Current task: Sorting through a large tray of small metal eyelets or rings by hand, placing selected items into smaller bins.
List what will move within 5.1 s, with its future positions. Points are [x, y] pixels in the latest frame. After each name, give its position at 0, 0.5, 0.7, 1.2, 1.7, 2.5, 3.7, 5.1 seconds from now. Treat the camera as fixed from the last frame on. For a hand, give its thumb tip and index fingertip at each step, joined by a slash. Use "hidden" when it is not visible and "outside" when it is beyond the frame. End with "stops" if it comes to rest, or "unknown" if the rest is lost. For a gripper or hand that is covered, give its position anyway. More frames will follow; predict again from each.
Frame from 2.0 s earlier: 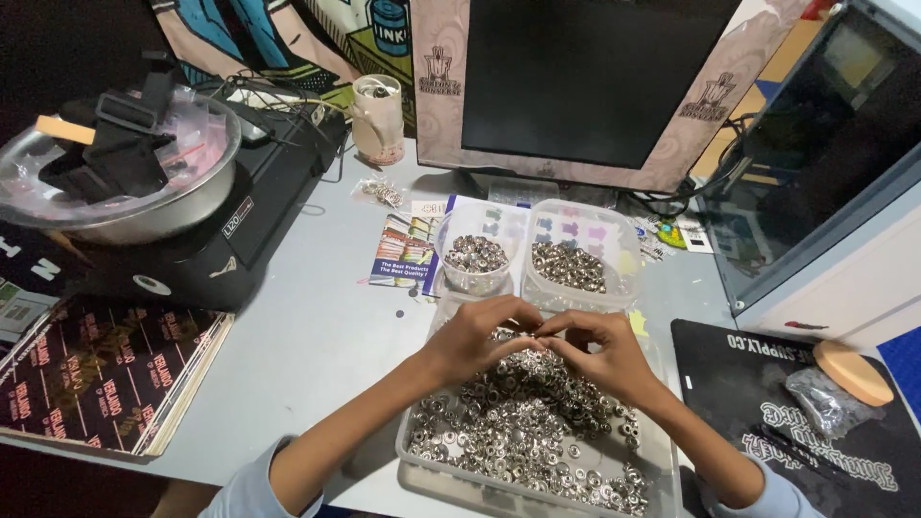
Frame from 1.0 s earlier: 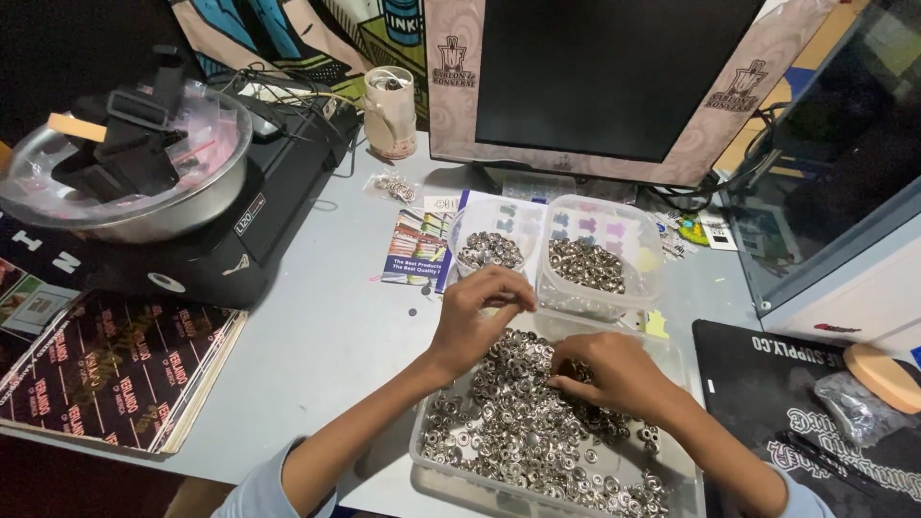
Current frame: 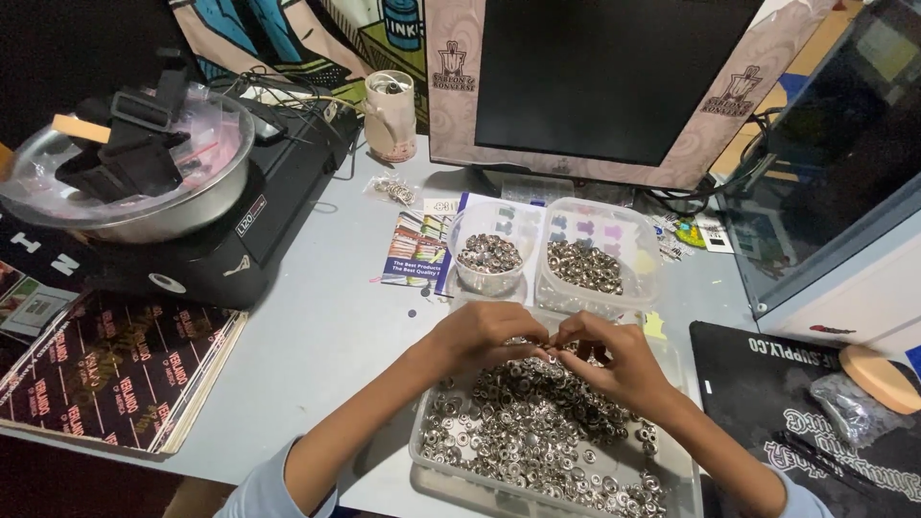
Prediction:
left hand: [542, 355]/[541, 342] [510, 284]/[519, 274] [492, 278]/[503, 242] [499, 290]/[508, 256] [502, 292]/[509, 264] [501, 293]/[511, 263] [503, 298]/[511, 268] [548, 363]/[555, 347]
right hand: [559, 353]/[557, 340] [544, 389]/[536, 354] [521, 449]/[498, 402] [600, 447]/[582, 450] [571, 394]/[557, 384] [574, 455]/[566, 449] [586, 338]/[573, 330] [562, 360]/[558, 352]

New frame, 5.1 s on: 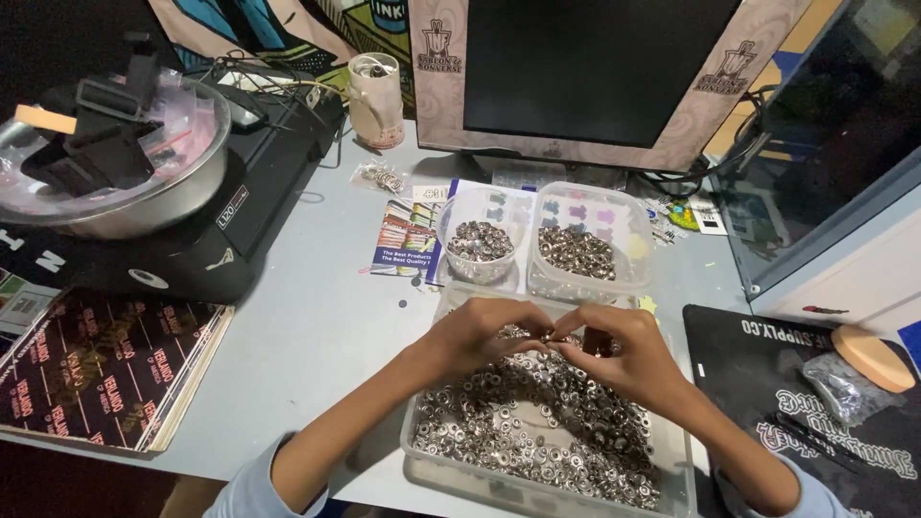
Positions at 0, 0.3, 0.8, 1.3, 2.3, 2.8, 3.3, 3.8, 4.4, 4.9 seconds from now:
small metal eyelet: [547, 340] [557, 323] [606, 274] hidden hidden hidden hidden hidden hidden hidden
left hand: [541, 350]/[548, 335] [540, 338]/[555, 325] [508, 395]/[529, 378] [530, 432]/[542, 423] [540, 340]/[542, 324] [533, 349]/[536, 333] [520, 390]/[492, 333] [514, 478]/[492, 420] [516, 383]/[529, 344] [527, 349]/[532, 339]
right hand: [554, 348]/[550, 340] [570, 329]/[559, 317] [611, 281]/[607, 270] [569, 383]/[561, 369] [557, 341]/[541, 324] [616, 270]/[614, 258] [589, 404]/[564, 361] [549, 455]/[555, 429] [541, 375]/[525, 361] [549, 341]/[545, 337]

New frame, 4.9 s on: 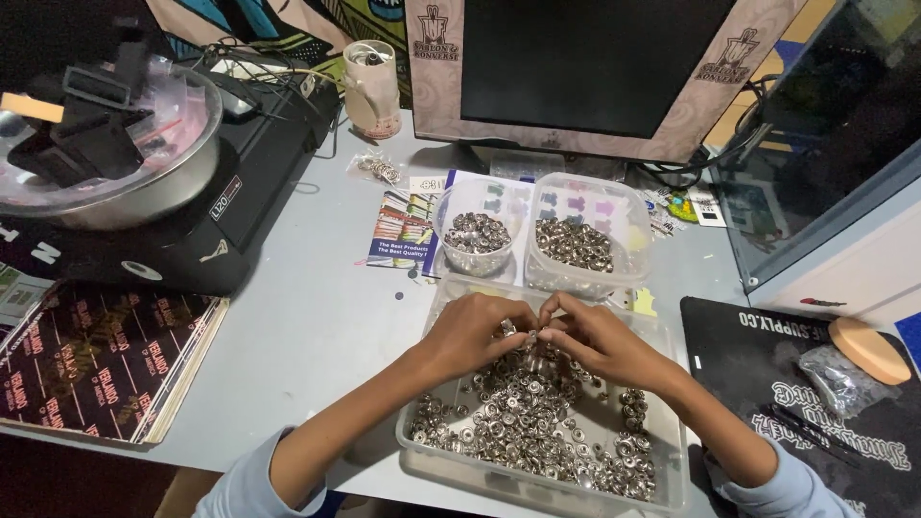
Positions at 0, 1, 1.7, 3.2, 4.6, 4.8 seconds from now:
small metal eyelet: hidden hidden hidden [524, 387] [535, 331] [536, 331]
left hand: [525, 341]/[529, 331] [527, 336]/[533, 329] [532, 332]/[539, 321] [522, 395]/[519, 376] [529, 340]/[533, 318] [529, 339]/[533, 317]
right hand: [546, 333]/[543, 329] [550, 333]/[542, 325] [551, 331]/[545, 320] [540, 388]/[517, 375] [551, 333]/[538, 338] [548, 334]/[541, 340]

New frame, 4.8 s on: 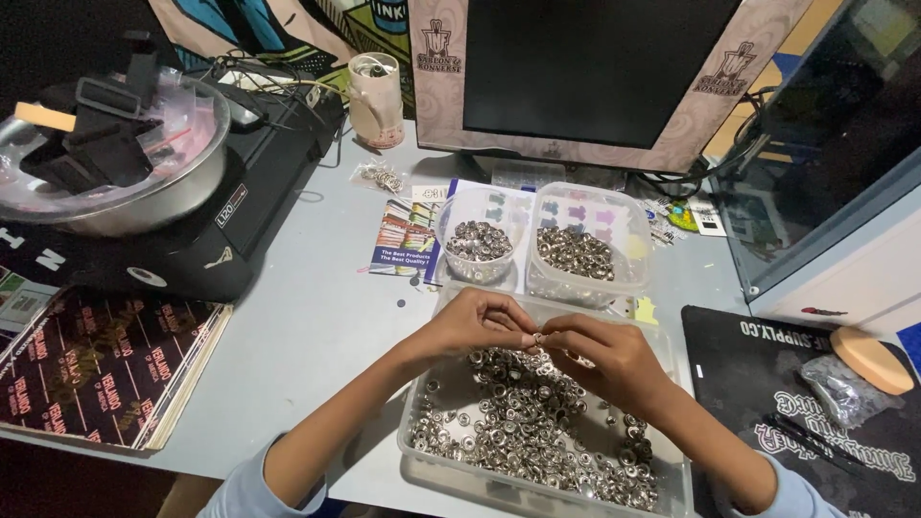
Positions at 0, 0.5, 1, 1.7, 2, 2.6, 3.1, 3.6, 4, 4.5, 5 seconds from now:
left hand: [532, 347]/[535, 324] [532, 345]/[535, 321] [532, 347]/[542, 313] [503, 381]/[507, 375] [525, 367]/[523, 359] [536, 335]/[540, 310] [535, 345]/[540, 319] [537, 337]/[531, 324] [495, 265]/[498, 249] [516, 301]/[529, 292] [531, 354]/[541, 331]
right hand: [550, 341]/[543, 348] [551, 340]/[549, 332] [559, 337]/[550, 324] [581, 313]/[571, 307] [551, 345]/[538, 340] [545, 353]/[537, 328] [543, 349]/[535, 338] [547, 345]/[538, 324] [551, 374]/[536, 357] [555, 369]/[539, 358] [553, 343]/[552, 328]

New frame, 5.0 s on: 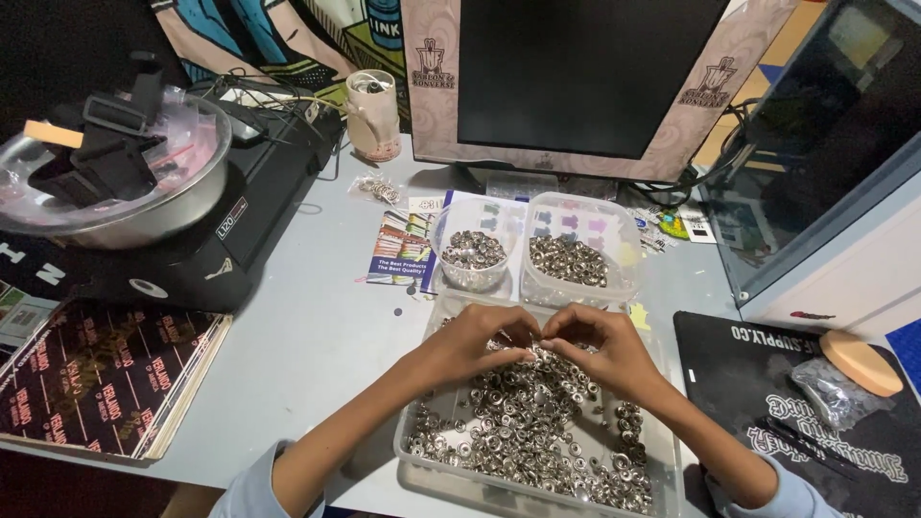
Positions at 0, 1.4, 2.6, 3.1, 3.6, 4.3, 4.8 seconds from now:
large clear plastic tray of metal eyelets: [538, 407] [538, 407] [538, 407] [538, 407] [541, 410] [554, 472] [554, 444]
left hand: [525, 360]/[535, 337] [499, 293]/[501, 283] [536, 355]/[536, 347] [471, 264]/[471, 260] [477, 298]/[480, 292] [481, 329]/[486, 328] [456, 255]/[466, 254]
right hand: [546, 348]/[545, 334] [552, 344]/[547, 341] [548, 353]/[547, 342] [545, 461]/[524, 454] [597, 509]/[599, 509] outside/[600, 513] outside

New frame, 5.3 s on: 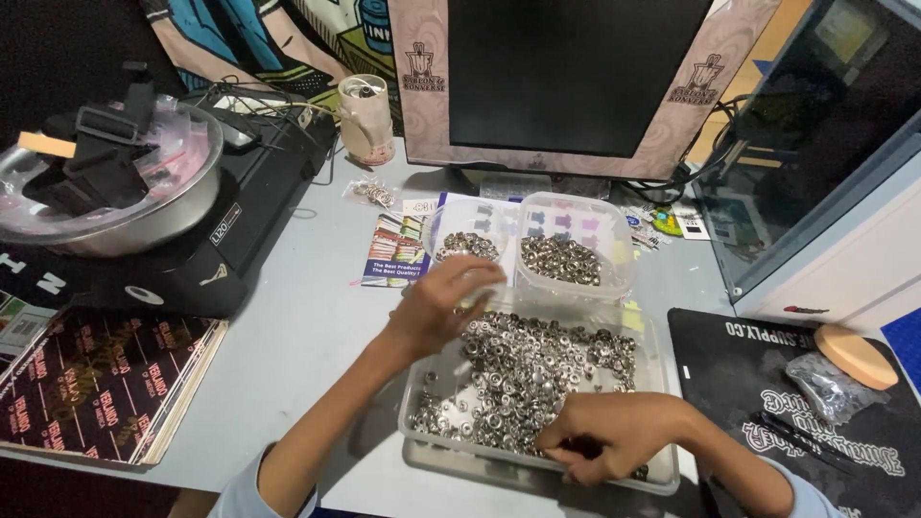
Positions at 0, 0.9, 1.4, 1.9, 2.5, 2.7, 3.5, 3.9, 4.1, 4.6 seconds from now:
left hand: [493, 299]/[501, 282] [497, 368]/[503, 359] [510, 367]/[513, 359] [512, 376]/[519, 367] [490, 386]/[498, 375] [495, 378]/[504, 372] [510, 370]/[516, 362] [505, 370]/[517, 352] [508, 389]/[514, 345] [493, 400]/[488, 385]
right hand: [581, 471]/[587, 464] [535, 362]/[525, 351] [529, 369]/[516, 357] [528, 378]/[516, 368] [601, 280]/[595, 269] [595, 285]/[589, 267] [536, 374]/[522, 364] [539, 372]/[523, 369] [564, 329]/[547, 320] [587, 304]/[574, 284]

